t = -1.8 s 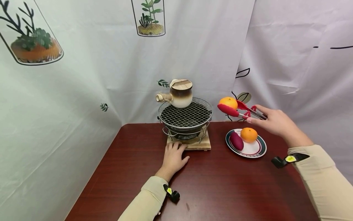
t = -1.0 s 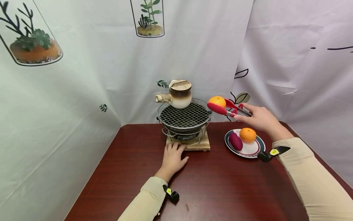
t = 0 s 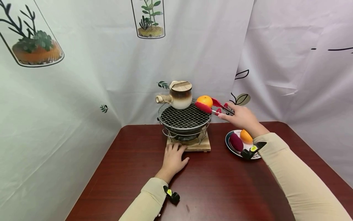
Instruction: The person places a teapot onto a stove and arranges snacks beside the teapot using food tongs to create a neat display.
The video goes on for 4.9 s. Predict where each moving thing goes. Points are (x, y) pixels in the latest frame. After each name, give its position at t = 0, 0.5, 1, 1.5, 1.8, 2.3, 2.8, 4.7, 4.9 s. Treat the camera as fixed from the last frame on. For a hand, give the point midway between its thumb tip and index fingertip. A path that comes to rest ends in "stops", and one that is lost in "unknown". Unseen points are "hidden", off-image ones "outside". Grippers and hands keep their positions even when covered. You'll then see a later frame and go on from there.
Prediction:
red and steel food tongs: (213, 112) (210, 112) (208, 111) (208, 111) (207, 112) (212, 112) (223, 116) (255, 139) (256, 139)
right hand: (222, 108) (218, 108) (216, 108) (216, 108) (216, 108) (220, 108) (233, 112) (268, 137) (270, 139)

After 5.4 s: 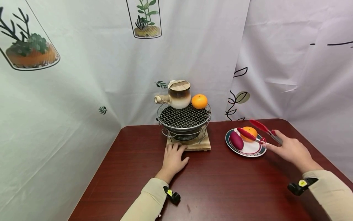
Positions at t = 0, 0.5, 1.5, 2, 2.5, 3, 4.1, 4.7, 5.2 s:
red and steel food tongs: (257, 140) (257, 144) (256, 143) (255, 140) (254, 137) (253, 135) (244, 127) (239, 121) (232, 118)
orange: (249, 133) (249, 133) (248, 132) (248, 129) (246, 126) (243, 124) (234, 116) (228, 111) (221, 107)
right hand: (271, 138) (270, 142) (268, 143) (268, 140) (266, 136) (265, 133) (256, 125) (250, 119) (243, 115)

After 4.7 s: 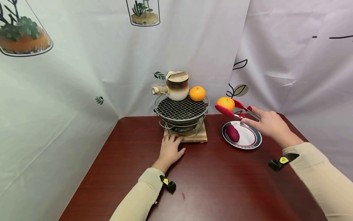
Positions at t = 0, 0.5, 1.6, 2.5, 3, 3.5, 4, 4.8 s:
red and steel food tongs: (236, 115) (230, 112) (215, 111) (207, 113) (206, 113) (206, 113) (206, 112) (226, 114)
orange: (226, 105) (219, 101) (204, 101) (196, 103) stops
right hand: (247, 114) (240, 109) (225, 108) (216, 109) (216, 109) (216, 108) (216, 107) (237, 111)

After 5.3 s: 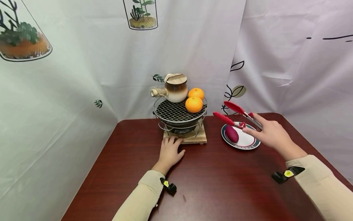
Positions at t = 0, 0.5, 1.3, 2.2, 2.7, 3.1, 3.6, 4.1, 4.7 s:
red and steel food tongs: (237, 125) (239, 135) (242, 142) (243, 143) (243, 141) (244, 138) (244, 131) (242, 122) (238, 115)
purple sweet potato: (232, 134) (232, 134) (232, 134) (232, 132) (233, 130) (232, 126) (231, 119) (228, 109) (223, 102)
right hand: (248, 121) (251, 131) (255, 140) (254, 143) (254, 141) (255, 137) (256, 130) (254, 121) (249, 114)

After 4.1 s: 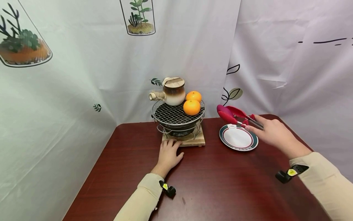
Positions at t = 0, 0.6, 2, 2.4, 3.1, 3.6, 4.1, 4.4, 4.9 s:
red and steel food tongs: (239, 123) (235, 116) (210, 112) (199, 114) (187, 120) (184, 122) (183, 122) (183, 122) (189, 117)
purple sweet potato: (225, 111) (220, 104) (194, 99) (182, 102) (173, 110) (171, 112) stops
right hand: (250, 122) (245, 115) (220, 107) (208, 109) (194, 114) (190, 117) (190, 117) (190, 116) (198, 111)

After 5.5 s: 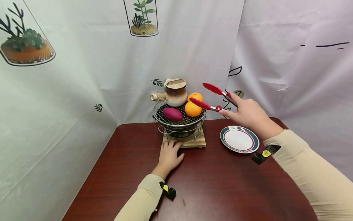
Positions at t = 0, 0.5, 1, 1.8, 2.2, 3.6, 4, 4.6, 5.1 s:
red and steel food tongs: (213, 108) (229, 107) (244, 107) (260, 115) (264, 119) (264, 132) (264, 134) stops
right hand: (223, 103) (241, 102) (257, 105) (273, 119) (277, 123) (277, 136) (278, 138) stops

